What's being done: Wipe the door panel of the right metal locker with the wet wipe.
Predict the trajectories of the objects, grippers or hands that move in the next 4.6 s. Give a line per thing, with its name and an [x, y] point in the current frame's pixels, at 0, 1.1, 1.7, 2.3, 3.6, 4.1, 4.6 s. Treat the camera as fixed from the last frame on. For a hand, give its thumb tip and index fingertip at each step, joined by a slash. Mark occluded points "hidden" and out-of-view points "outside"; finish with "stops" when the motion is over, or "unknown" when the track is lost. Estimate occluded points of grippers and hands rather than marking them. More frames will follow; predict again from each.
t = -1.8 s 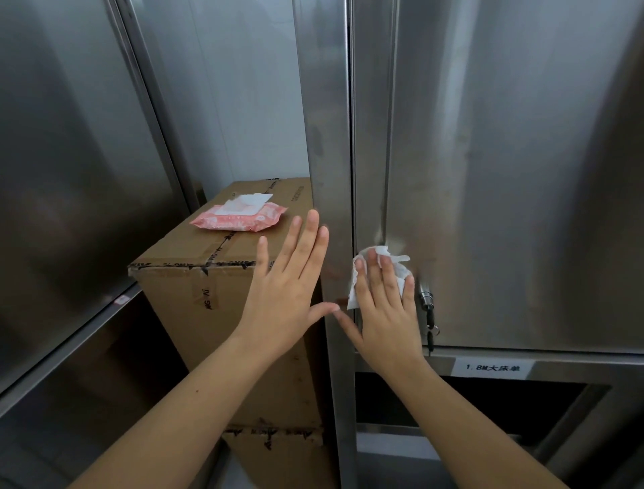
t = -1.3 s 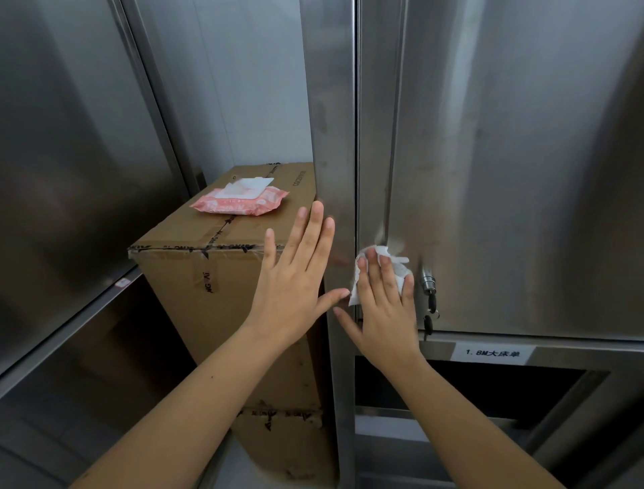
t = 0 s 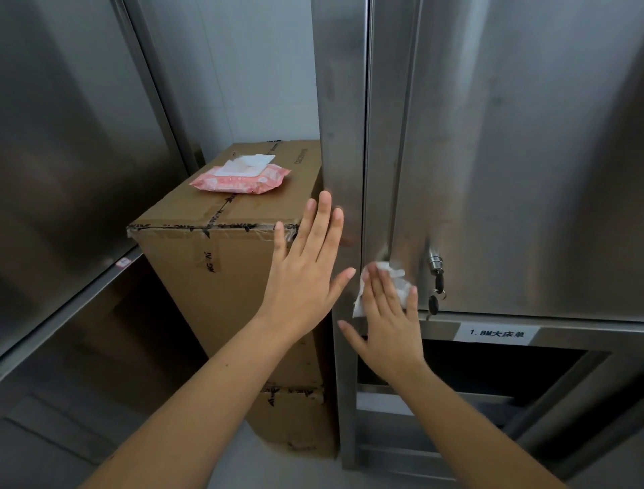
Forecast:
white wet wipe: [381, 287] [380, 312] [384, 318] [430, 323] outside outside outside
left hand: [351, 262]/[334, 205] [348, 263]/[334, 207] [351, 281]/[342, 230] [399, 336]/[385, 281] [582, 393]/[569, 337] [631, 383]/[610, 332] [605, 365]/[619, 328]
right hand: [343, 309]/[370, 268] [342, 331]/[369, 295] [346, 346]/[368, 310] [412, 375]/[416, 326] [632, 406]/outside outside [613, 399]/[630, 359]

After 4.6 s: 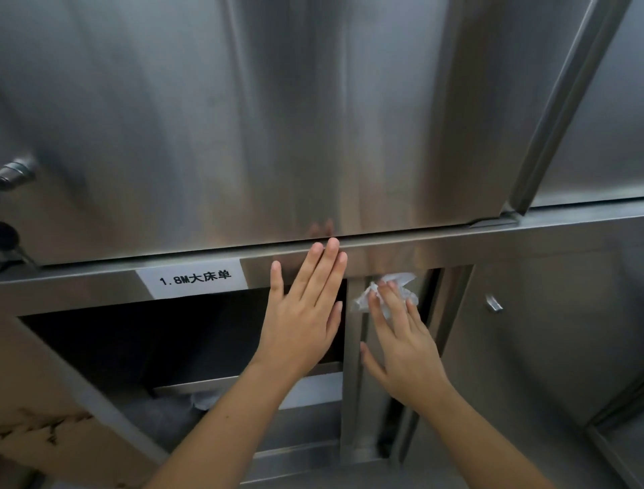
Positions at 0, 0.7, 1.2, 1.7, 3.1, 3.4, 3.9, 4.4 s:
white wet wipe: [387, 294] [366, 289] [366, 303] [364, 297] [356, 296] [357, 293] [356, 300] [358, 306]
left hand: [337, 296]/[336, 247] [330, 286]/[330, 253] [331, 290]/[330, 255] [331, 290]/[329, 254] [321, 288]/[329, 258] stops
right hand: [360, 336]/[374, 286] [333, 312]/[352, 271] [333, 327]/[352, 284] [326, 324]/[342, 280] [318, 321]/[342, 278] [320, 316]/[341, 273] [321, 322]/[342, 279] [323, 330]/[343, 289]

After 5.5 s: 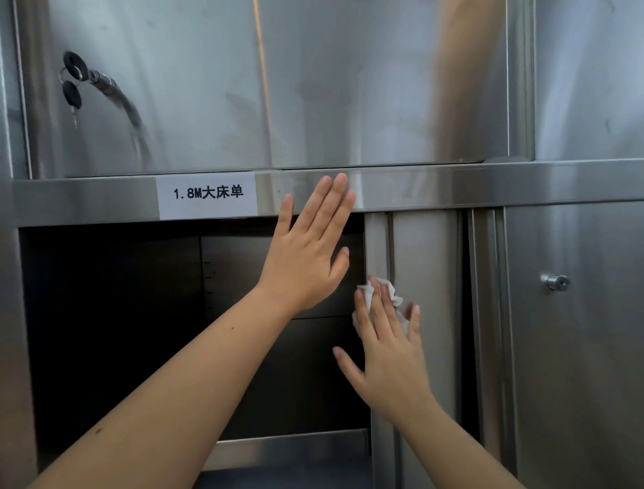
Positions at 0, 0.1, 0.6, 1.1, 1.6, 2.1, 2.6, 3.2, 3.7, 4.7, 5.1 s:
white wet wipe: [380, 309] [380, 326] [380, 338] [381, 332] [382, 362] [383, 433] [383, 420] [383, 439] [383, 441] [387, 436] [388, 444]
left hand: [342, 244]/[346, 186] [343, 246]/[344, 187] [348, 256]/[342, 195] [371, 269]/[353, 205] [371, 330]/[377, 287] [374, 342]/[373, 293] [371, 372]/[371, 319] [370, 370]/[369, 320] [370, 378]/[371, 328] [370, 422]/[368, 378] [370, 431]/[368, 387]
right hand: [337, 338]/[362, 289] [339, 351]/[361, 307] [340, 363]/[360, 317] [340, 363]/[362, 312] [347, 395]/[364, 342] [350, 476]/[367, 410] [349, 461]/[365, 396] [352, 482]/[367, 420] [353, 485]/[367, 424] [346, 474]/[370, 417] [348, 475]/[371, 424]

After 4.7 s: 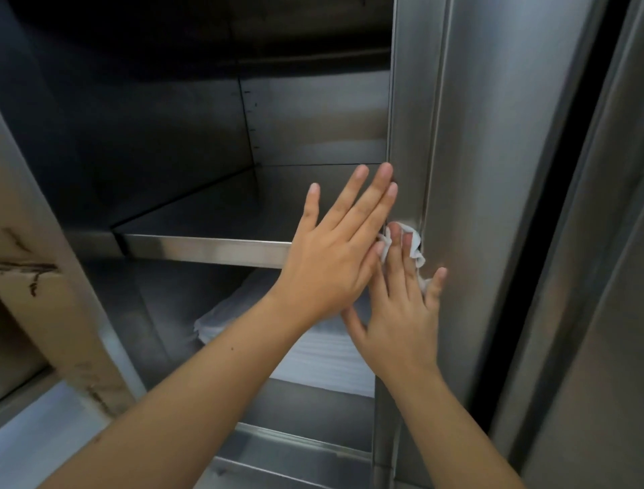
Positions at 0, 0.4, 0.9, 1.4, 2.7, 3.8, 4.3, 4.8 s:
white wet wipe: [402, 253] [403, 262] [397, 315] [390, 377] [389, 403] [381, 468] [386, 443] [388, 434]
left hand: [379, 231]/[385, 177] [379, 243]/[385, 190] [373, 290]/[388, 243] [367, 333]/[383, 291] [361, 392]/[376, 355] [355, 391]/[375, 357] stops
right hand: [346, 283]/[383, 228] [348, 285]/[384, 236] [350, 328]/[380, 290] [355, 385]/[377, 351] [356, 414]/[377, 378] [356, 481]/[369, 457] [359, 453]/[374, 427] [360, 442]/[374, 412]

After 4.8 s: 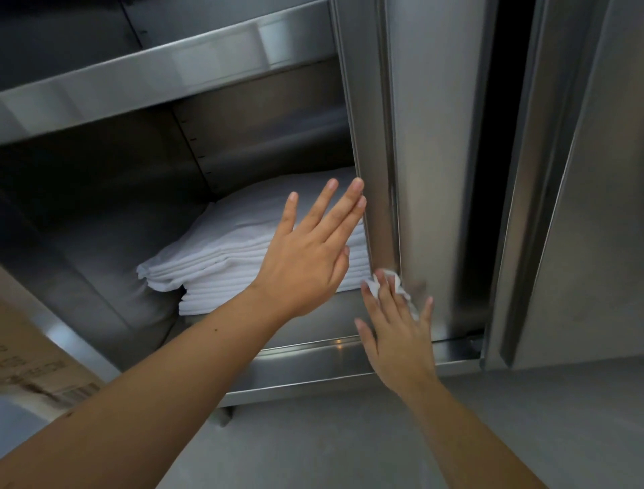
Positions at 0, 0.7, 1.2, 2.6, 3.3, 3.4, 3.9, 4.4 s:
white wet wipe: [390, 291] [389, 292] [392, 344] [371, 83] outside outside outside hidden
left hand: [343, 239]/[353, 193] [346, 242]/[354, 195] [346, 242]/[353, 196] outside outside outside unknown
right hand: [363, 308]/[369, 279] [358, 315]/[370, 284] [367, 361]/[378, 345] [319, 127]/[341, 68] outside outside outside unknown

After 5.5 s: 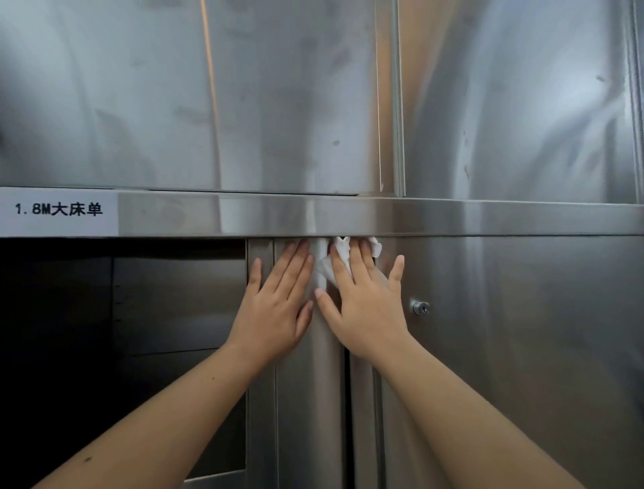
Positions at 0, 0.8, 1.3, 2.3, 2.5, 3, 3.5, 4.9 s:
white wet wipe: [347, 262] [354, 280] [356, 291] [356, 332] [357, 334] [359, 369] [359, 375] outside
left hand: [310, 295]/[305, 249] [309, 294]/[305, 248] [309, 294]/[305, 249] [310, 292]/[305, 249] [314, 293]/[306, 251] [345, 307]/[350, 268] [344, 323]/[353, 284] [344, 462]/[364, 416]
right hand: [320, 287]/[337, 252] [328, 305]/[341, 264] [328, 317]/[341, 272] [320, 362]/[342, 312] [321, 367]/[343, 313] [322, 403]/[342, 347] [322, 411]/[344, 354] outside

